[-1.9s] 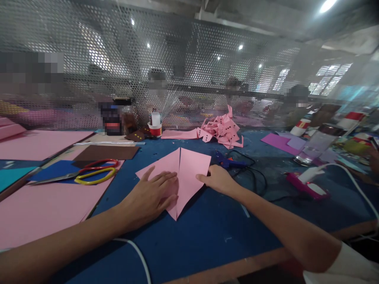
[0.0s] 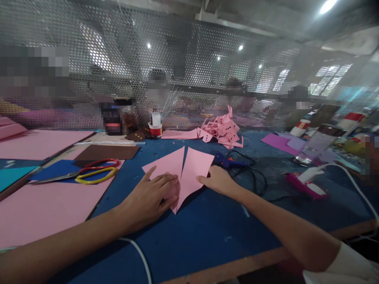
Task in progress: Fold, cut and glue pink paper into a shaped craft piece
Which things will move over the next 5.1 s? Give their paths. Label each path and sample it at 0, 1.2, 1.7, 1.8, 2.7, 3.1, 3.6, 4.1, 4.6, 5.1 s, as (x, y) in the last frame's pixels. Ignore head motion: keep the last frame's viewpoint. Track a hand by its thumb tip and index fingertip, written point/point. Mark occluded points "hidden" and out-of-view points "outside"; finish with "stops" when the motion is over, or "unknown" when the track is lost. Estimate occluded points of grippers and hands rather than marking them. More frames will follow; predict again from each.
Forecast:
left hand: (174, 195)/(181, 183) (174, 195)/(181, 181) (175, 195)/(182, 179) (173, 195)/(182, 181) (174, 195)/(181, 184) (174, 195)/(182, 190) stops

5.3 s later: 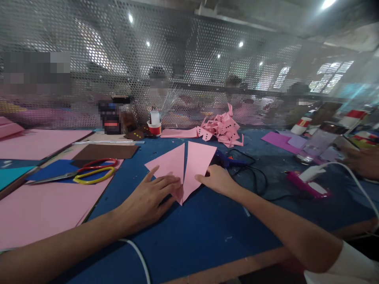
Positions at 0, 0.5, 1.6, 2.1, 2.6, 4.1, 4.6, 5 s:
right hand: (197, 177)/(202, 180) (197, 175)/(203, 180) (197, 175)/(202, 179) (195, 175)/(202, 180) (195, 175)/(201, 179) (196, 193)/(186, 187) (194, 192)/(188, 187) (188, 196)/(189, 179)

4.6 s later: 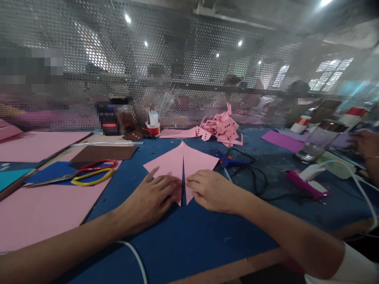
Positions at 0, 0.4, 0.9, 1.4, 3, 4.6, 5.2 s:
pink paper triangle: (169, 170) (170, 170) (168, 171) (167, 171) (169, 174) hidden (54, 189)
pink paper triangle: (196, 167) (196, 168) (195, 169) (195, 169) (195, 168) (192, 172) (187, 185)
left hand: (174, 196)/(183, 188) (175, 196)/(183, 183) (176, 197)/(183, 183) (176, 197)/(184, 181) (162, 173)/(166, 165) unknown
right hand: (193, 193)/(187, 188) (187, 196)/(188, 179) (191, 182)/(192, 168) (194, 175)/(192, 168) (193, 178)/(190, 170) (194, 178)/(189, 173) (189, 184)/(181, 176)

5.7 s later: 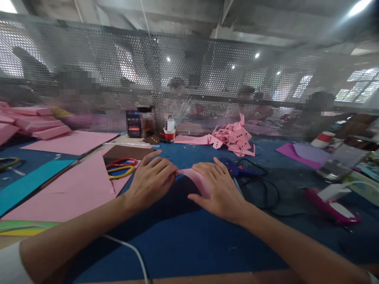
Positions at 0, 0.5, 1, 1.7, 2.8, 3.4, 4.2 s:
pink paper triangle: (195, 178) (187, 186) (186, 189) stops
left hand: (173, 172)/(177, 172) (170, 195)/(174, 198) (170, 202)/(169, 205) (172, 200)/(166, 206) (161, 203)/(160, 204) (168, 205)/(168, 205) (173, 202)/(170, 206)
right hand: (191, 193)/(192, 170) (202, 195)/(198, 197) (201, 202)/(203, 204) (200, 205)/(204, 204) (200, 204)/(207, 204) (201, 204)/(207, 204) (194, 204)/(198, 205)

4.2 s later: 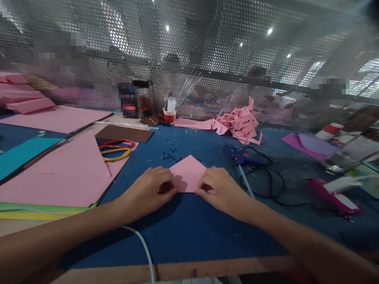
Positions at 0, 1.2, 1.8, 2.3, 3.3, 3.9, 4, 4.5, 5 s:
left hand: (175, 187)/(172, 192) (176, 192)/(189, 194) (175, 193)/(187, 195) (176, 193)/(188, 195) (176, 192)/(192, 192) (175, 193)/(192, 192) (175, 193)/(192, 192) (176, 193)/(193, 191) (177, 192)/(188, 194)
right hand: (198, 191)/(201, 192) (197, 190)/(203, 191) (203, 190)/(207, 192) (207, 190)/(210, 192) (221, 191)/(227, 194) (232, 191)/(235, 195) (234, 191)/(237, 195) (241, 187)/(245, 189) (190, 193)/(192, 189)

